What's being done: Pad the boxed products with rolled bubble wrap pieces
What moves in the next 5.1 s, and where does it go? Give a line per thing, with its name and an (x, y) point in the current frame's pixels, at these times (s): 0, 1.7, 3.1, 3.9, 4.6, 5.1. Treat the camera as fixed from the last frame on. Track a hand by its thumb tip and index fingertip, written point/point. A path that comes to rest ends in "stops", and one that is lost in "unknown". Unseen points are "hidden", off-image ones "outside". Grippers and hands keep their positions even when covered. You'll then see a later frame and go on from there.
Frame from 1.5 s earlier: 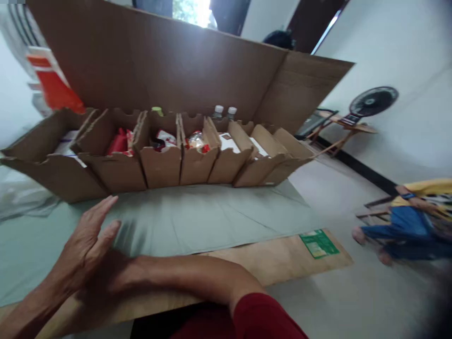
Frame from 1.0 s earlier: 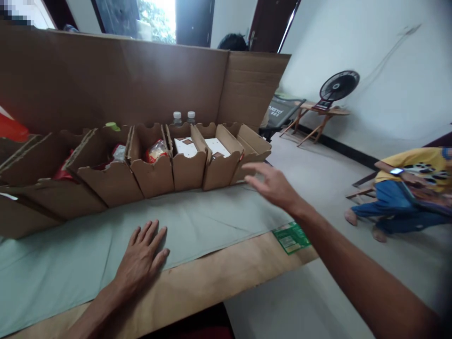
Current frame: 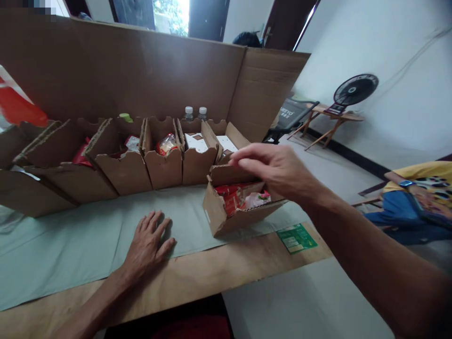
cardboard box of snack packets: (240, 201) (241, 180) stops
long bubble wrap strip: hidden hidden outside outside (106, 262) (173, 268)
left hand: (169, 237)/(169, 221) (195, 309)/(199, 280) outside outside (67, 258)/(79, 245) (172, 267)/(183, 241)
right hand: (238, 160)/(229, 161) (205, 239)/(203, 228) (126, 242)/(120, 245) (125, 243)/(117, 246) (120, 250)/(127, 240) (175, 255)/(169, 260)

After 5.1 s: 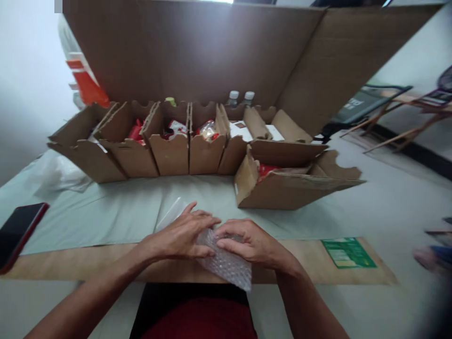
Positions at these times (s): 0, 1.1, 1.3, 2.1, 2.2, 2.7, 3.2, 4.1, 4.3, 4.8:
long bubble wrap strip: (215, 252) (235, 236) (231, 241) (237, 247) (231, 247) (217, 241) (215, 237) (163, 186) stops
left hand: (213, 252)/(224, 230) (211, 251)/(220, 228) (204, 255)/(215, 233) (181, 239)/(182, 237) (177, 234)/(176, 229) (193, 186)/(198, 173) (193, 188)/(195, 181) (114, 192)/(105, 178) (81, 199)/(79, 186) (23, 175)/(23, 175)
right hand: (219, 241)/(212, 244) (218, 250)/(210, 234) (261, 254)/(251, 238) (290, 244)/(289, 249) (288, 253)/(288, 257) (247, 276)/(232, 254) (242, 280)/(231, 282) (196, 188)/(193, 181) (192, 202)/(192, 195) (193, 202)/(193, 194)

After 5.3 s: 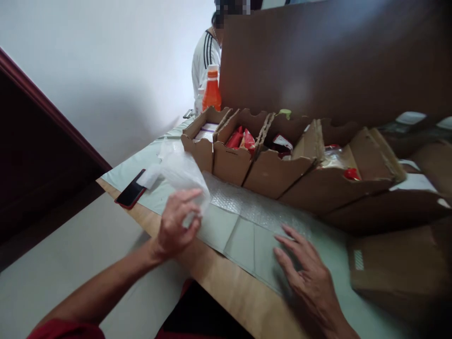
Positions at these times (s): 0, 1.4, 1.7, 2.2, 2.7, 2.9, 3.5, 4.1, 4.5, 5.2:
bubble wrap piece: (185, 179) (283, 277) (283, 282) (282, 278) (284, 291) (280, 284) (275, 282) (269, 275) (284, 283) (281, 305)
folded bubble wrap piece: (152, 175) (176, 174) (180, 180) stops
left hand: (196, 214)/(199, 213) (168, 170)/(167, 163) (218, 235)/(229, 225) outside/(281, 323) (259, 305)/(268, 289) (257, 301)/(269, 281) (257, 287)/(266, 275) (259, 274)/(262, 259) (266, 310)/(269, 295) (285, 313)/(281, 295)
right hand: (277, 247)/(272, 238) (296, 255)/(297, 251) (301, 258)/(303, 242) outside outside outside/(287, 330) (295, 330)/(284, 309) (284, 299)/(274, 281) (303, 298)/(291, 284) (290, 328)/(288, 308)

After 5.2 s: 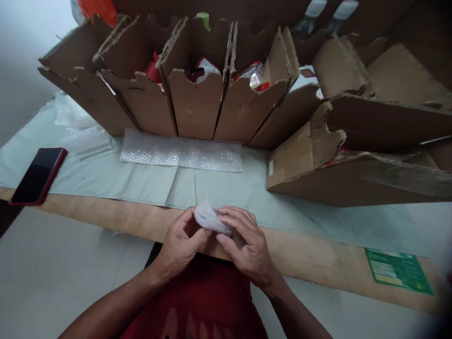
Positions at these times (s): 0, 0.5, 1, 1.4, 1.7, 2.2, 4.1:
cardboard box of snack packets: (357, 157) (357, 157) (357, 157) (357, 157) (357, 157) (357, 157) (361, 181)
bubble wrap piece: (212, 220) (218, 231) (216, 230) (216, 230) (216, 228) (216, 226) hidden
left hand: (213, 224)/(213, 213) (217, 238)/(218, 226) (212, 236)/(216, 224) (214, 233)/(215, 226) (215, 240)/(215, 217) (211, 228)/(215, 219) (325, 193)/(353, 195)
right hand: (219, 232)/(216, 220) (222, 239)/(218, 227) (221, 243)/(220, 216) (227, 237)/(224, 215) (230, 235)/(224, 222) (233, 241)/(229, 214) unknown

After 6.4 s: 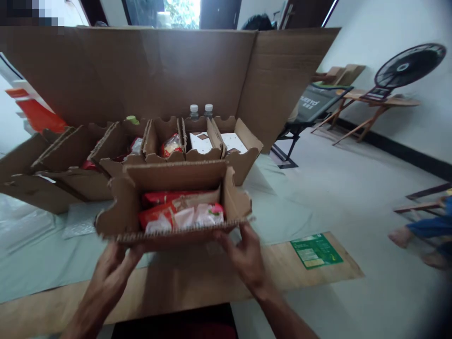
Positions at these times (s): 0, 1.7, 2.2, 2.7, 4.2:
cardboard box of snack packets: (180, 209) (161, 235) (232, 240) (291, 221) (274, 152)
left hand: (147, 245)/(148, 235) (130, 272)/(129, 271) (187, 285)/(179, 251) (238, 286)/(243, 248) (231, 258)/(243, 244)
right hand: (222, 231)/(225, 223) (198, 249)/(205, 238) (262, 252)/(257, 246) (311, 239)/(305, 217) (268, 176)/(271, 169)

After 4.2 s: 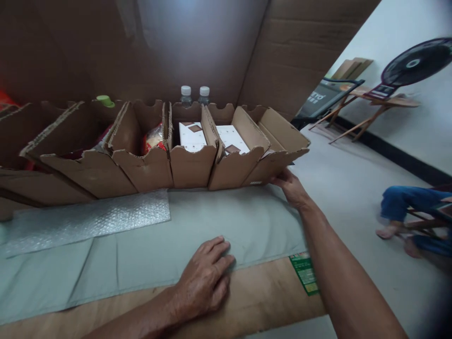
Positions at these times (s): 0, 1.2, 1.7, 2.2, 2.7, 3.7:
cardboard box of snack packets: (277, 149) (264, 139) stops
cardboard box with white carton: (234, 151) (296, 260) (266, 251) (230, 198) (233, 200) (198, 199)
long bubble wrap strip: (92, 219) (92, 219) (92, 219) (92, 219) (79, 226) (56, 245)
left hand: (220, 279)/(235, 261) (203, 238)/(191, 203) (193, 264)/(189, 229) (139, 261)/(146, 235) (109, 237)/(115, 239) (138, 262)/(138, 226)
right hand: (269, 178)/(273, 169) outside/(362, 318) (276, 287)/(277, 262) (237, 233)/(245, 218) (233, 237)/(243, 225) (225, 241)/(230, 223)

